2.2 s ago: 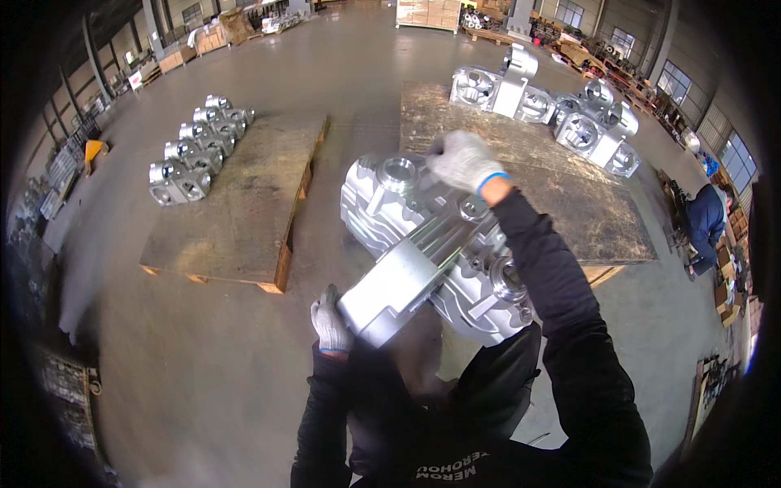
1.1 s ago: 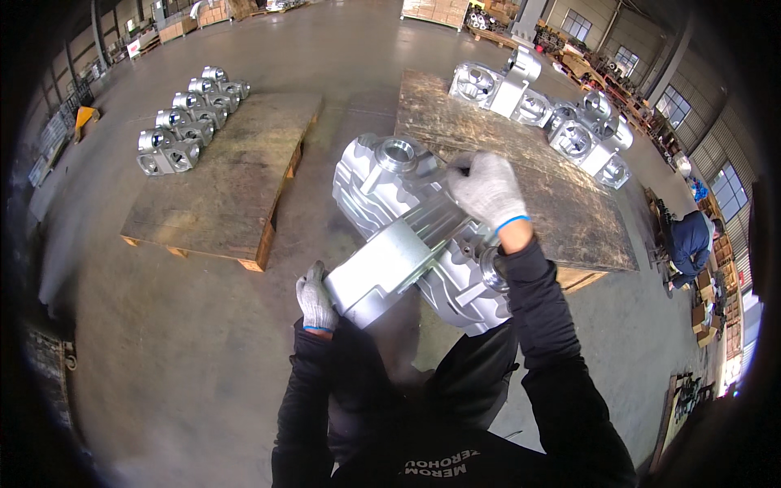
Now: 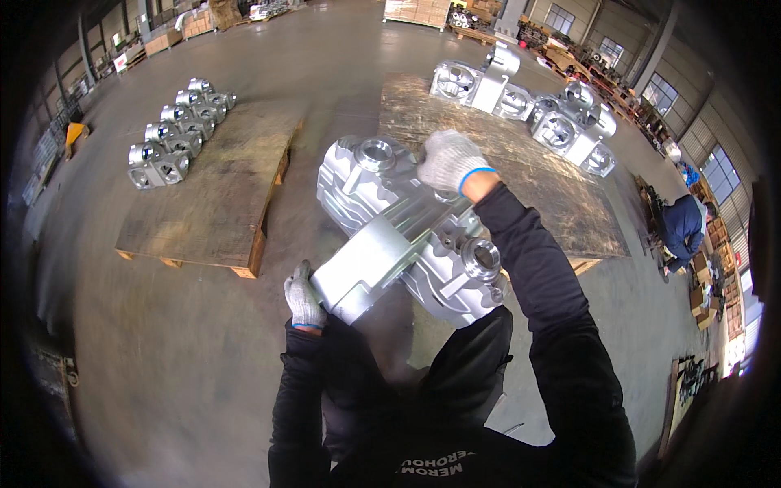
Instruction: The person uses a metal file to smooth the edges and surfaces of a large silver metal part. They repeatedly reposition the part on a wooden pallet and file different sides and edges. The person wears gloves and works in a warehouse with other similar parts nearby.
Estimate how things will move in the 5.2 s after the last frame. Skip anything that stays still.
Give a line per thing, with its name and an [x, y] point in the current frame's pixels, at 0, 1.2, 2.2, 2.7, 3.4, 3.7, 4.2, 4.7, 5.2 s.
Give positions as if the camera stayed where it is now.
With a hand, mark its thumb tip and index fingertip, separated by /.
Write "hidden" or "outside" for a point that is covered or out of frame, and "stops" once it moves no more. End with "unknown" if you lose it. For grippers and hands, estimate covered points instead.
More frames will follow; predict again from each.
large silver metal housing: [404, 228] [404, 230] [403, 230] [405, 231] [406, 230] [406, 229] [402, 227] [391, 232] [373, 238]
flat metal file: hidden [465, 175] [482, 203] [482, 214] [489, 222] [492, 223] [498, 243] [501, 239] [500, 257]
left hand: [304, 260]/[309, 272] [303, 259]/[309, 272] [300, 260]/[309, 268] [302, 258]/[308, 270] [302, 258]/[309, 268] [299, 259]/[308, 267] [294, 261]/[305, 267] [288, 268]/[297, 265] [278, 266]/[292, 261]
right hand: [432, 164]/[436, 161] [475, 175]/[478, 172] [479, 208]/[475, 205] [485, 220]/[486, 219] [495, 231]/[497, 230] [493, 235]/[500, 231] [505, 251]/[505, 246] [510, 251]/[510, 248] [505, 268]/[504, 264]

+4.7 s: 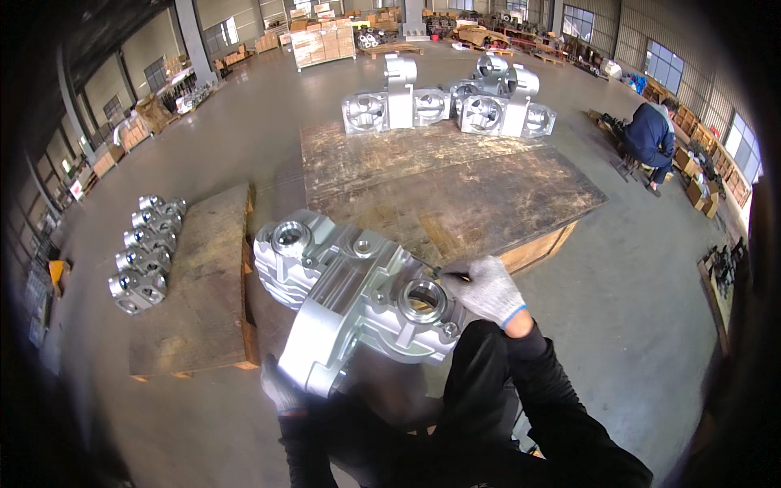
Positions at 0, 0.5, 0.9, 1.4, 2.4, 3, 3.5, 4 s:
large silver metal housing: [350, 290] [337, 301] [335, 295] [382, 233] [381, 226] [376, 213] [391, 225] [413, 265]
flat metal file: [437, 270] [444, 287] [500, 290] [512, 291] [495, 240] [497, 178] [510, 188] [551, 229]
left hand: [270, 357]/[279, 351] [260, 359]/[272, 350] [242, 346]/[253, 340] [285, 180]/[288, 170] [270, 201]/[270, 204] [271, 240]/[279, 238] [282, 261]/[286, 255] [288, 300]/[297, 295]
right hand: [449, 280]/[451, 274] [452, 296]/[452, 291] [522, 297]/[514, 292] [528, 309]/[515, 302] [454, 271]/[468, 261] [475, 196]/[473, 202] [487, 203]/[483, 209] [532, 241]/[526, 255]

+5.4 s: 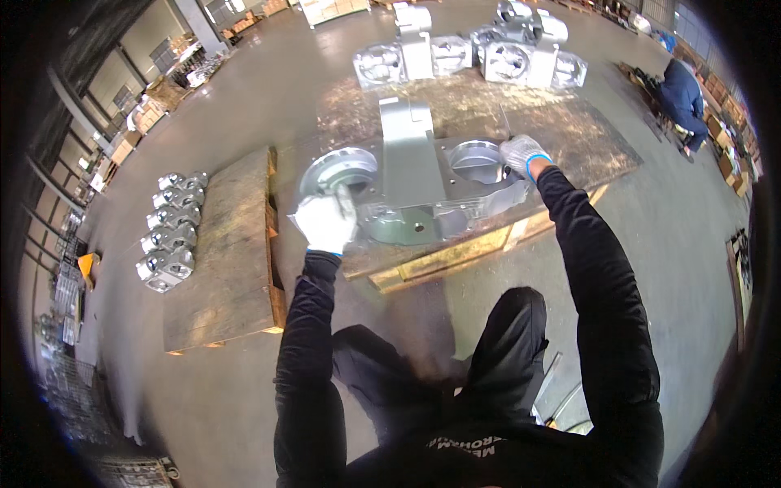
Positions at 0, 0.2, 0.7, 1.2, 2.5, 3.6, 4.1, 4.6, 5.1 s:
large silver metal housing: [411, 185] [410, 189] [420, 205] [419, 199] [418, 194] [413, 201] [413, 197] [416, 200] [405, 206]
flat metal file: [509, 132] [514, 139] [535, 137] [547, 193] [521, 123] [493, 145] [474, 154] [506, 160] [448, 145]
left hand: [343, 188]/[337, 209] [340, 203]/[329, 215] [355, 222]/[350, 243] [350, 231]/[351, 244] [355, 231]/[355, 246] [360, 225]/[362, 237] [361, 225]/[363, 238] [362, 226]/[363, 239] [362, 224]/[364, 245]
right hand: [498, 143]/[505, 150] [506, 154]/[511, 164] [536, 168]/[541, 151] [572, 219]/[566, 206] [539, 145]/[530, 133] [508, 160]/[505, 150] [473, 162]/[485, 162] [504, 165]/[512, 160] [463, 155]/[455, 138]

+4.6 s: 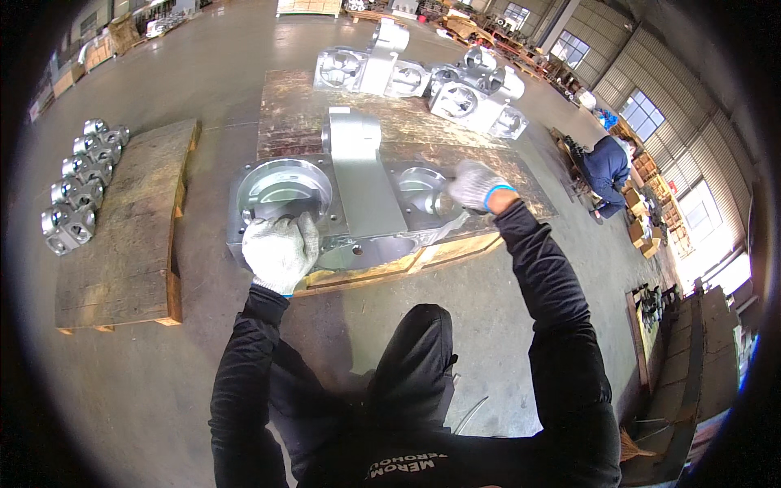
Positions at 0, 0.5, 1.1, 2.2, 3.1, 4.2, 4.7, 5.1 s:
large silver metal housing: [362, 201] [352, 205] [343, 202] [331, 212] [334, 210] [352, 214] [335, 213] [343, 211]
flat metal file: [447, 185] [400, 159] [319, 150] [274, 157] [244, 170] [241, 236] [220, 218] [305, 244]
left hand: [303, 216]/[299, 231] [304, 214]/[300, 236] [308, 217]/[302, 234] [317, 219]/[309, 228] [320, 221]/[311, 227] [328, 225]/[317, 216] [317, 226]/[306, 206] [230, 242]/[229, 224]
right hand: [446, 189]/[451, 187] [413, 171]/[407, 154] [337, 168]/[337, 165] [303, 167]/[288, 162] [259, 174]/[253, 165] [278, 229]/[258, 221] [256, 225]/[238, 208] [337, 289]/[327, 259]

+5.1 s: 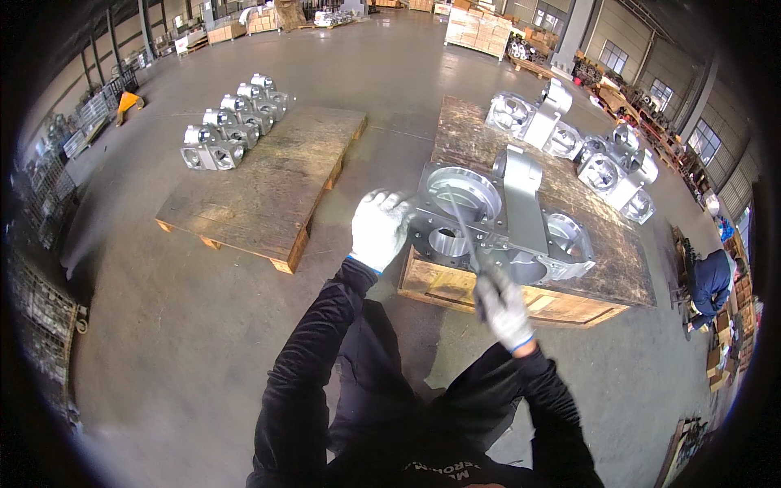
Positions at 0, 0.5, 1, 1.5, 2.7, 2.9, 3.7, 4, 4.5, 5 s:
flat metal file: [467, 240] [410, 264] [411, 243] [412, 236] [582, 286] [587, 272] [587, 236] [586, 250] [579, 242] [571, 236]
left hand: [409, 214]/[415, 200] [445, 189]/[435, 169] [463, 205]/[450, 199] [461, 207]/[450, 200] [460, 210]/[461, 192] [463, 200]/[456, 195] [467, 229]/[462, 222] [466, 228]/[461, 222] [466, 227]/[460, 222] [463, 225]/[453, 219]
right hand: [479, 284]/[479, 259] [414, 281]/[405, 293] [415, 236]/[404, 240] [418, 233]/[418, 241] [565, 322]/[579, 302] [579, 298]/[586, 283] [592, 259]/[590, 248] [595, 270]/[596, 266] [589, 263]/[589, 262] [578, 253]/[578, 255]

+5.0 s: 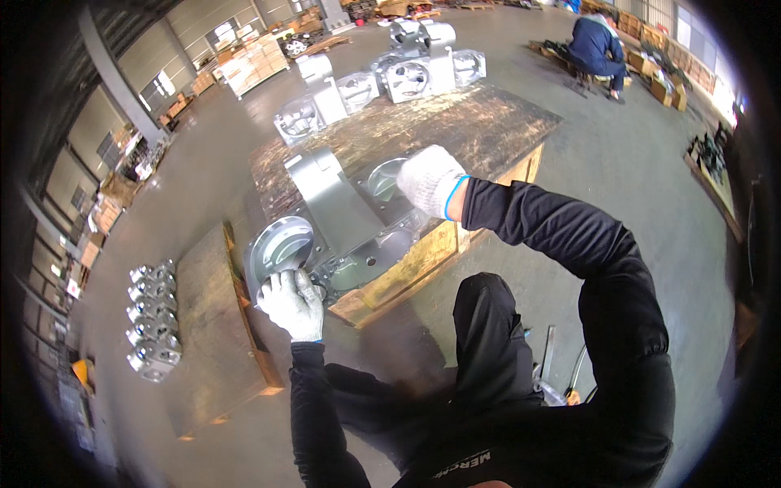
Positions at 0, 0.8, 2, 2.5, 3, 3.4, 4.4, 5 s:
flat metal file: [393, 178] [401, 173] [418, 163] [435, 188] [392, 275] [389, 259] [388, 273] [386, 268]
left hand: [300, 272]/[293, 273] [296, 274]/[288, 276] [305, 269]/[297, 268] [298, 259]/[287, 257] [382, 287]/[383, 293] [391, 257]/[408, 264] [384, 261]/[405, 279] [393, 262]/[406, 276]
right hand: [414, 184]/[418, 184] [426, 165]/[428, 161] [441, 132]/[420, 136] [476, 216]/[458, 189] [425, 285]/[408, 275] [413, 280]/[410, 275] [404, 289]/[406, 284] [409, 287]/[401, 277]

